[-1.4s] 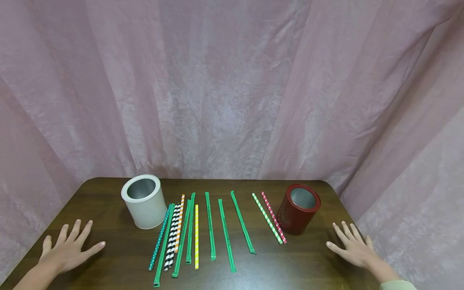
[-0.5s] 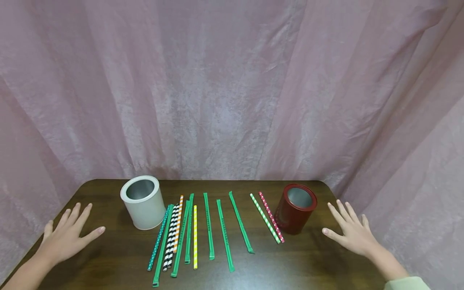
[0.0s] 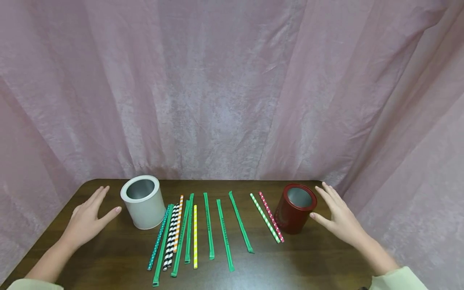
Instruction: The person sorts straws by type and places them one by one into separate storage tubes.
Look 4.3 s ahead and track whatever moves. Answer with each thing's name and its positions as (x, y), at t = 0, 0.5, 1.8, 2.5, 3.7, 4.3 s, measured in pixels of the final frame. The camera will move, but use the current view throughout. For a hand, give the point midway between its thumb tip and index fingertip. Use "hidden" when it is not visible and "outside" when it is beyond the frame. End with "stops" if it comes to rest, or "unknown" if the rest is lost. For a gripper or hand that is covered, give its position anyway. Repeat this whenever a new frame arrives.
red patterned paper straw: (271, 217) (271, 217) (272, 217) (261, 220) (254, 223) (242, 204)
light green and white paper straw: (265, 217) (265, 217) (265, 217) (256, 220) (247, 224) (247, 224)
left hand: (113, 194) (119, 189) (128, 191) unknown
right hand: (309, 200) (284, 186) (256, 198) (253, 205) (246, 214) (238, 196)

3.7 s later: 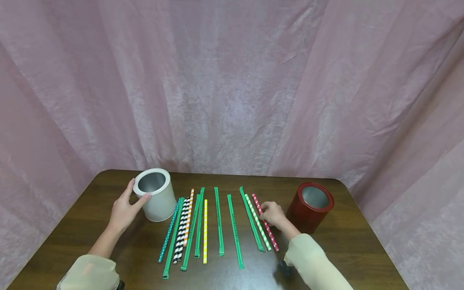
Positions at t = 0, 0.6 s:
red patterned paper straw: (265, 222) (253, 202)
right hand: (257, 212) (249, 194)

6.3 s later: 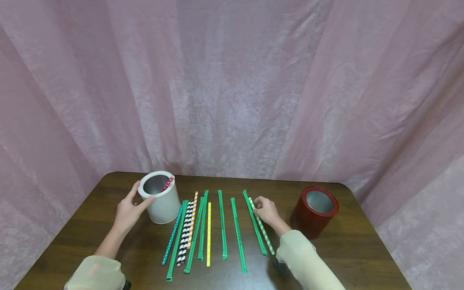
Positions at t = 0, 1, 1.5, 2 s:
light green and white paper straw: (262, 226) (265, 227) (259, 218) (249, 205)
right hand: (251, 206) (254, 209) (249, 200) (242, 188)

